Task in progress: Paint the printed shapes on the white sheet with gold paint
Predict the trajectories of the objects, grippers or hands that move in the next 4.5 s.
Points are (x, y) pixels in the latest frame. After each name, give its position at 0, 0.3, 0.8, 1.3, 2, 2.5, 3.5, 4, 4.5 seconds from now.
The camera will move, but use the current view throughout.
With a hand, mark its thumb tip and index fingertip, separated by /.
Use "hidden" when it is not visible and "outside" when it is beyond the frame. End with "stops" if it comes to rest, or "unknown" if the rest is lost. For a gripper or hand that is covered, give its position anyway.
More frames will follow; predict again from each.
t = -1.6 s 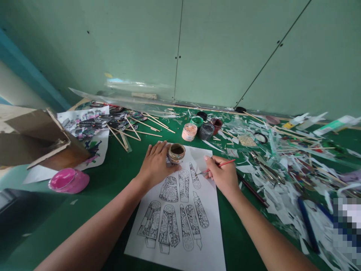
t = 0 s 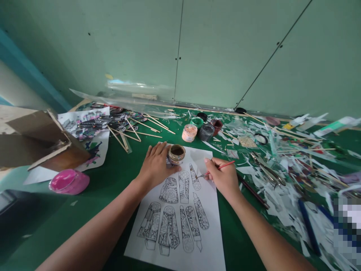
small glass jar of gold paint: (177, 155) (177, 155) (177, 155) (178, 157) (176, 153) (184, 162) (185, 164) stops
left hand: (178, 167)/(172, 146) (178, 167)/(172, 146) (178, 168)/(171, 146) (180, 165)/(178, 148) (179, 160)/(176, 151) (181, 170)/(187, 153) (183, 171)/(188, 154) (185, 173)/(191, 156) (186, 174)/(189, 157)
right hand: (204, 158)/(214, 175) (203, 158)/(214, 175) (203, 159)/(213, 175) (233, 151)/(220, 168) (208, 156)/(209, 174) (224, 155)/(212, 165) (213, 161)/(205, 167) (217, 158)/(206, 166) (227, 152)/(218, 163)

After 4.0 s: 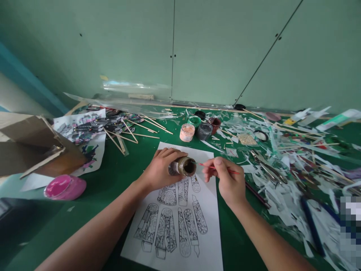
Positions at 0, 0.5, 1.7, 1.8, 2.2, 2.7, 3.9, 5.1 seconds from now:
small glass jar of gold paint: (184, 167) (183, 166) (178, 157) stops
left hand: (182, 174)/(188, 157) (183, 176)/(186, 158) (180, 166)/(177, 152) stops
right hand: (214, 159)/(203, 168) (224, 152)/(215, 164) (219, 154)/(210, 172) (212, 157)/(207, 174) (198, 162)/(203, 179) stops

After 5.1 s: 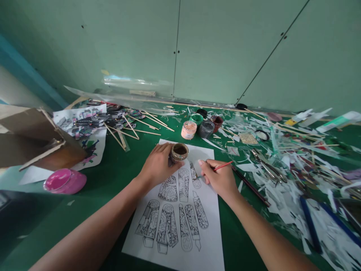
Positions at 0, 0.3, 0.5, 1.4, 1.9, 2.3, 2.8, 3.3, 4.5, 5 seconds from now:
right hand: (199, 160)/(205, 177) (200, 159)/(206, 176) (206, 156)/(208, 174) (202, 159)/(208, 176) (202, 160)/(209, 177) (202, 159)/(210, 177) (202, 160)/(211, 177) stops

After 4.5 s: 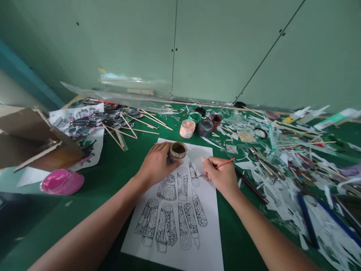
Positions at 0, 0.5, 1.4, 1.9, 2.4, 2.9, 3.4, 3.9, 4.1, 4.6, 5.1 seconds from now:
small glass jar of gold paint: (177, 152) (178, 152) (182, 158) (184, 162) (180, 155) (178, 153) stops
thin red paintbrush: (216, 167) (216, 168) (231, 164) (214, 168) (217, 161) (215, 166) stops
left hand: (179, 161)/(176, 148) (179, 160)/(176, 148) (179, 165)/(183, 148) (183, 169)/(187, 152) (181, 164)/(181, 148) (180, 161)/(178, 147) stops
right hand: (202, 159)/(210, 175) (202, 160)/(212, 176) (243, 157)/(217, 164) (206, 161)/(202, 169) (235, 150)/(213, 162) (201, 156)/(210, 174) stops

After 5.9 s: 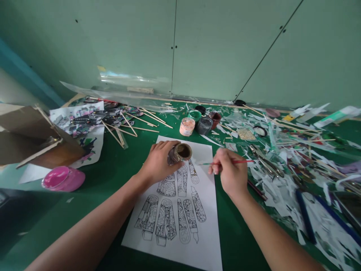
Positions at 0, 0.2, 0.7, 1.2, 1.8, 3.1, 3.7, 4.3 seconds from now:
small glass jar of gold paint: (180, 154) (183, 158) (184, 159) (181, 154) (177, 150) (178, 150) (176, 149) (174, 146)
thin red paintbrush: (225, 163) (225, 163) (213, 166) (218, 158) (219, 165) (217, 163) (220, 164) (213, 168)
white sheet with printed shapes: (175, 201) (175, 201) (175, 201) (175, 201) (175, 201) (175, 201) (175, 198) (176, 190)
left hand: (181, 162)/(181, 145) (181, 166)/(186, 148) (183, 167)/(188, 149) (180, 161)/(182, 144) (179, 158)/(177, 145) (179, 159)/(179, 145) (178, 157)/(175, 143) (177, 153)/(173, 141)
right hand: (220, 149)/(216, 166) (232, 150)/(216, 162) (205, 159)/(199, 163) (228, 146)/(216, 157) (207, 152)/(208, 169) (203, 151)/(208, 167) (207, 152)/(211, 169) (202, 155)/(204, 174)

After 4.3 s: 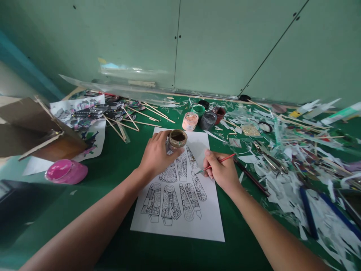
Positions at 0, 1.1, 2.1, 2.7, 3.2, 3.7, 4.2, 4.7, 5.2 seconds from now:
left hand: (179, 148)/(175, 135) (175, 148)/(169, 127) (175, 146)/(172, 133) stops
right hand: (205, 149)/(206, 169) (203, 152)/(206, 171) (197, 157)/(208, 174) stops

